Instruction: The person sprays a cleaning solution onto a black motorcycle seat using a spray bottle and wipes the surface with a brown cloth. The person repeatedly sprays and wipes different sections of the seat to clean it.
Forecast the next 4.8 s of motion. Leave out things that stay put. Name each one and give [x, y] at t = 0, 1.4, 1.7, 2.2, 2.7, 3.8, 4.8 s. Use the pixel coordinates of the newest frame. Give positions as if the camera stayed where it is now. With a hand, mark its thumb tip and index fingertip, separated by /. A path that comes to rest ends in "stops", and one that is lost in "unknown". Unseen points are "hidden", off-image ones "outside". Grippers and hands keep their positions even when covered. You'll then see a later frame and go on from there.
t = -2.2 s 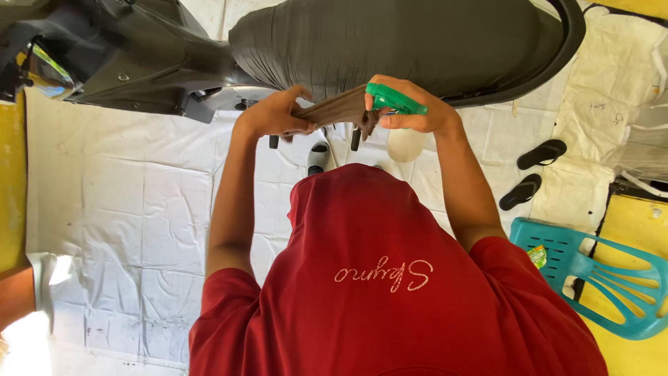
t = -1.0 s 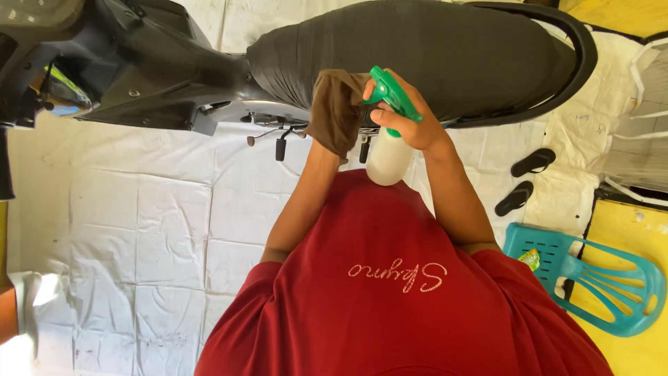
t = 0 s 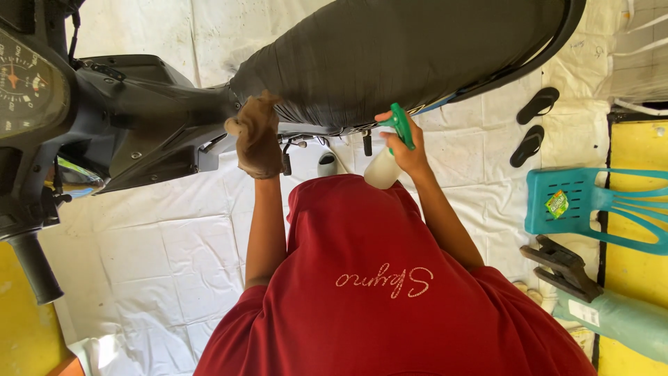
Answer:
spray bottle with green trigger: [390, 155] [407, 148] [429, 143] [430, 141] [375, 144] [368, 144] [426, 135]
brown cloth: [257, 136] [264, 135] [258, 131] [266, 126] [259, 138] [238, 134] [241, 120]
left hand: [255, 124]/[247, 132] [270, 119]/[264, 118] [285, 117]/[277, 112] [296, 115]/[289, 104] [258, 111]/[257, 128] [254, 106]/[241, 120] [263, 119]/[245, 98]
right hand: [385, 137]/[381, 119] [405, 131]/[405, 119] [431, 124]/[434, 111] [434, 118]/[437, 112] [362, 130]/[363, 122] [375, 132]/[372, 129] [424, 124]/[426, 108]

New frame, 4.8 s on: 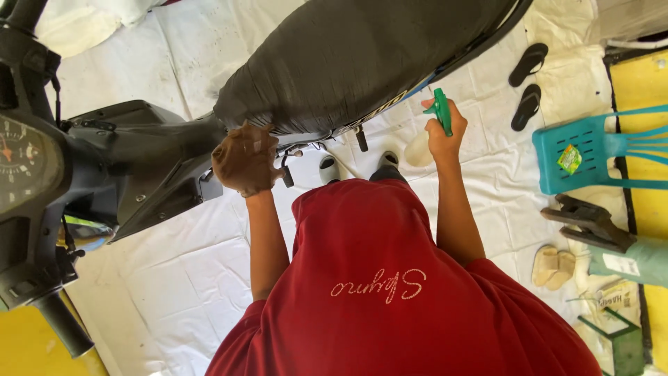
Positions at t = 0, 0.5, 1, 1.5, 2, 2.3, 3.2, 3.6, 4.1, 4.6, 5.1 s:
spray bottle with green trigger: [428, 134] [426, 133] [414, 129] [406, 115] [348, 121] [402, 57] [419, 36] [395, 44] [385, 56] [385, 62] [384, 54]
brown cloth: [246, 159] [242, 152] [244, 165] [233, 188] [241, 185] [230, 162] [244, 135] [282, 118] [251, 129] [242, 131] [240, 128]
left hand: [267, 153]/[246, 137] [262, 131]/[252, 132] [225, 153]/[239, 146] [212, 170]/[220, 170] [255, 177]/[245, 166] [254, 141]/[244, 131] [259, 116]/[256, 110] [308, 81]/[300, 73] [266, 93]/[252, 87] [241, 102]/[222, 92] [227, 96]/[217, 91]
right hand: [424, 123]/[423, 107] [420, 118]/[421, 111] [409, 109]/[409, 104] [396, 103]/[397, 96] [348, 110]/[341, 94] [406, 38]/[408, 7] [386, 42]/[426, 12] [368, 58]/[400, 26] [360, 70]/[393, 45] [359, 78]/[390, 51] [359, 73]/[393, 45]

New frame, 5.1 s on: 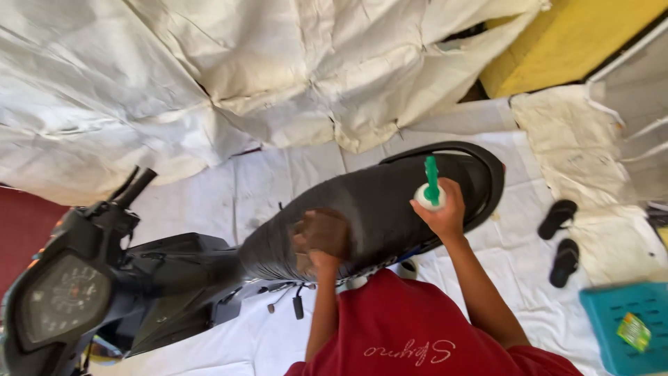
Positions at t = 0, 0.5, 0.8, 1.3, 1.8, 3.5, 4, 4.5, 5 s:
spray bottle with green trigger: [431, 192] [432, 191] [436, 196] [448, 190] [448, 196] [432, 192] [438, 198] stops
brown cloth: [319, 239] [330, 242] [301, 239] [296, 246] [322, 243] [323, 238] [322, 248] [318, 247] [307, 252]
left hand: [314, 216]/[308, 212] [360, 233]/[347, 213] [312, 220]/[292, 213] [306, 233]/[288, 222] [336, 233]/[320, 216] [329, 254]/[305, 236] [354, 244]/[333, 228] [349, 257]/[336, 227] [335, 246]/[315, 227]
right hand: [411, 204]/[437, 186] [411, 201]/[437, 183] [414, 202]/[442, 184] [426, 197]/[450, 180] [425, 201]/[452, 184] [413, 200]/[435, 181] [417, 203]/[442, 185] [421, 201]/[447, 187] [416, 203]/[441, 187]

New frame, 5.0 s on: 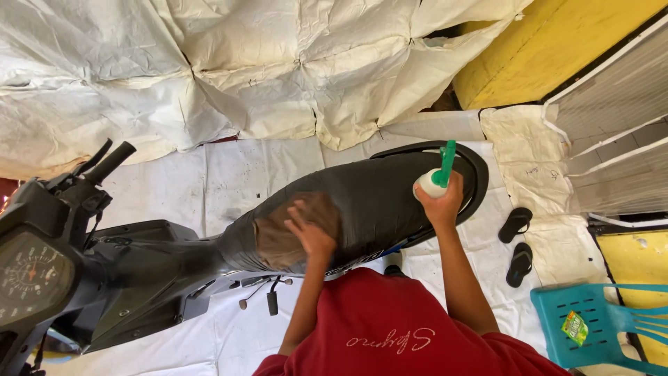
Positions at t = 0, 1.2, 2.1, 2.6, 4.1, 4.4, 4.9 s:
spray bottle with green trigger: [436, 180] [421, 179] [420, 180] [417, 173] [419, 179] stops
brown cloth: [296, 230] [324, 220] [306, 207] [326, 208] [331, 205] [328, 202] [345, 203]
left hand: [326, 226]/[306, 205] [345, 225]/[341, 214] [320, 206]/[307, 194] [345, 214]/[333, 200] [368, 205]/[355, 194] [341, 210]/[326, 198] [377, 209]/[365, 192]
right hand: [414, 186]/[441, 172] [405, 191]/[423, 170] [402, 189]/[420, 167] stops

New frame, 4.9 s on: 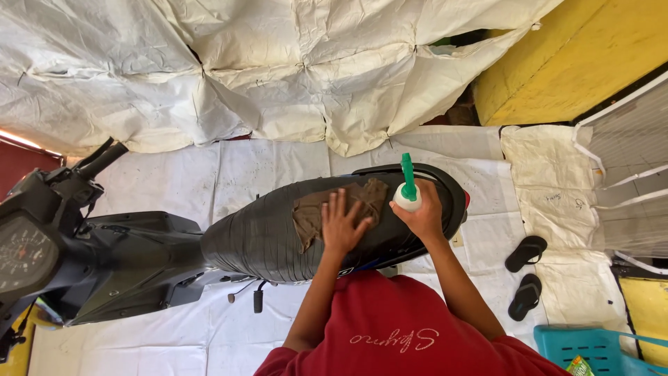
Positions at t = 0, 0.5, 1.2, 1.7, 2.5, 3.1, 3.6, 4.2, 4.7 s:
spray bottle with green trigger: [408, 193] [411, 192] [410, 192] [415, 191] [421, 189] [419, 188] [418, 193] stops
brown cloth: [336, 211] [337, 209] [340, 208] [310, 209] [313, 220] [319, 221] [312, 227] [306, 232] [289, 238]
left hand: [368, 220]/[357, 202] [375, 220]/[374, 199] [377, 221]/[375, 198] [347, 208]/[338, 188] [345, 230]/[340, 206] [349, 236]/[342, 208] [356, 242]/[344, 213] [348, 241]/[339, 215] [332, 238]/[319, 215]
right hand: [389, 205]/[409, 183] [392, 202]/[415, 181] [391, 201]/[414, 180] [395, 197]/[418, 179] [401, 195]/[426, 178] [400, 196]/[424, 178] [398, 199]/[422, 184] stops

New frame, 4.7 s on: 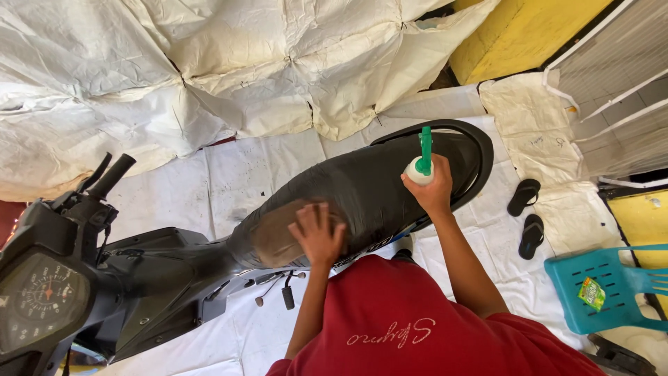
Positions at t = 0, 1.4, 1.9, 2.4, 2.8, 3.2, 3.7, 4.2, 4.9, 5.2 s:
spray bottle with green trigger: [421, 167] [426, 163] [424, 163] [418, 164] [428, 159] [424, 160] [421, 161] [403, 168] [403, 172] [401, 178]
brown cloth: [295, 232] [312, 231] [322, 221] [313, 220] [308, 233] [342, 226] [350, 208] [336, 209] [344, 202] [332, 199]
left hand: [339, 224]/[321, 204] [332, 234]/[330, 213] [367, 233]/[367, 212] [360, 224]/[354, 203] [317, 225]/[300, 211] [359, 227]/[354, 208] [402, 223]/[400, 200] [382, 215]/[382, 195] [369, 201]/[362, 182] [365, 188]/[361, 169]
right hand: [402, 173]/[424, 154] [404, 171]/[430, 152] [404, 171]/[429, 152] [400, 177]/[420, 156] [411, 176]/[429, 151] [409, 175]/[423, 148] [405, 177]/[417, 149] [391, 185]/[401, 156] [391, 190]/[398, 160] [388, 193]/[397, 164]

